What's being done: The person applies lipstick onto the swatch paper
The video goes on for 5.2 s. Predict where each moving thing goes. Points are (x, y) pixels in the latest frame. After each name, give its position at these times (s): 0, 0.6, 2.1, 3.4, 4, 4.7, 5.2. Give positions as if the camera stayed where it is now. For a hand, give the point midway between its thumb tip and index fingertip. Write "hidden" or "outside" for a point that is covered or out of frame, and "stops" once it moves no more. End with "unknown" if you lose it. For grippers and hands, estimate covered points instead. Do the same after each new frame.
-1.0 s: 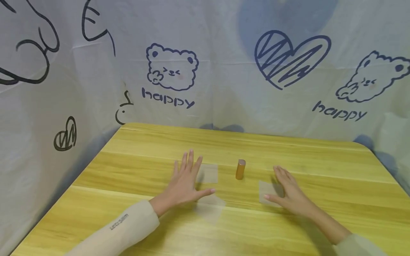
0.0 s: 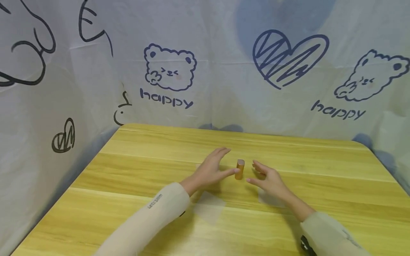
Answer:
gold lipstick tube with red bullet: (239, 175) (240, 174) (242, 171) (242, 190) (241, 192) (241, 193) (246, 194)
gold lipstick cap: (240, 164) (241, 164) (240, 162) (226, 188) stops
left hand: (231, 157) (240, 159) (239, 158) (226, 188) stops
right hand: (247, 167) (236, 170) (238, 169) (237, 190) (235, 191) (235, 192) (239, 192)

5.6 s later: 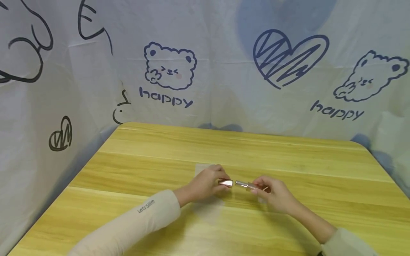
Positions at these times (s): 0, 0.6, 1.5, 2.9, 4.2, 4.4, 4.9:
gold lipstick tube with red bullet: (249, 187) (250, 184) (243, 195) (247, 190) (235, 189) (232, 191) (232, 192)
gold lipstick cap: (227, 183) (228, 175) (234, 167) (236, 169) stops
left hand: (227, 182) (228, 174) (234, 168) (232, 158) (229, 178) (229, 182) (231, 182)
right hand: (247, 186) (249, 185) (241, 196) (244, 191) (232, 191) (231, 192) (230, 195)

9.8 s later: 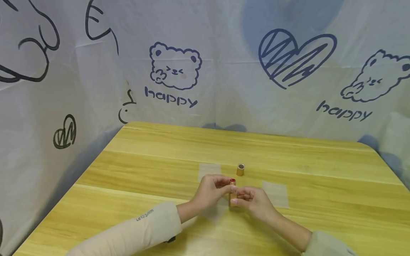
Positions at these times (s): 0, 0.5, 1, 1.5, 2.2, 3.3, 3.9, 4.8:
gold lipstick tube with red bullet: (233, 192) (233, 191) (234, 193) (232, 191) (231, 191) (233, 192) (233, 190) (233, 179)
left hand: (233, 183) (233, 183) (234, 184) (233, 182) (231, 182) (232, 182) (233, 180) (220, 169)
right hand: (229, 193) (229, 193) (229, 196) (228, 194) (227, 194) (228, 194) (229, 193) (229, 184)

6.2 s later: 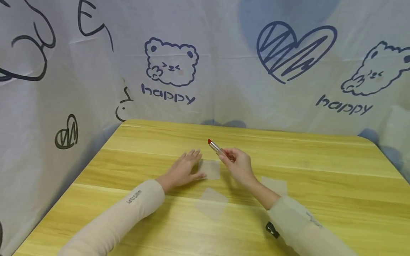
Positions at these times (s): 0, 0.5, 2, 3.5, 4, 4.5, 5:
gold lipstick tube with red bullet: (218, 149) (217, 153) (208, 163) stops
right hand: (218, 153) (215, 153) (208, 161) stops

